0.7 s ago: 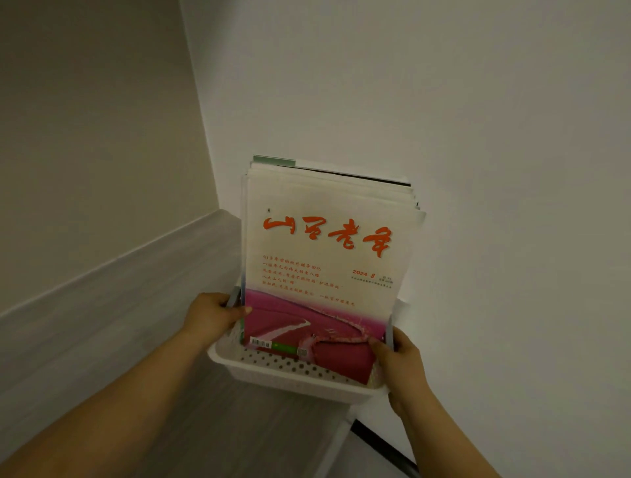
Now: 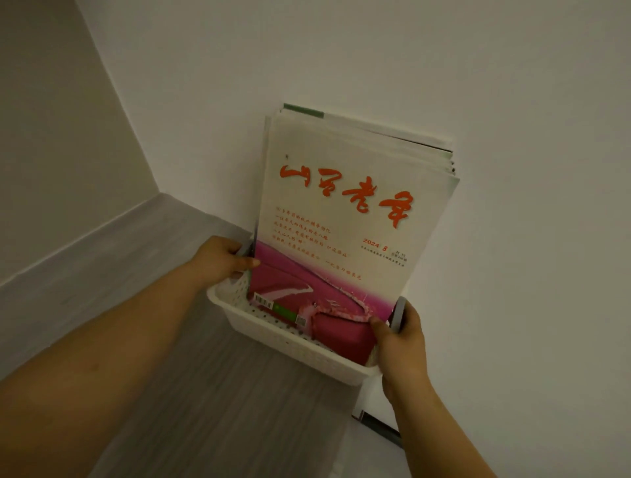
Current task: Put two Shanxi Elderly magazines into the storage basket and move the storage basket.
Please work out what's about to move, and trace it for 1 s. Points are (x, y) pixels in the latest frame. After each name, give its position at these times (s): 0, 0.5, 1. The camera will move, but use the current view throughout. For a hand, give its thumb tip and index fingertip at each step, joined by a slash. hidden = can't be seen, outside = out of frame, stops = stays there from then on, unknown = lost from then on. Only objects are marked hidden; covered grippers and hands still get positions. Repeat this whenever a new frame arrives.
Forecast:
white plastic storage basket: (296, 340) (296, 335) (310, 341)
right hand: (369, 312)/(381, 288) (360, 305)/(386, 269) (369, 307)/(392, 271)

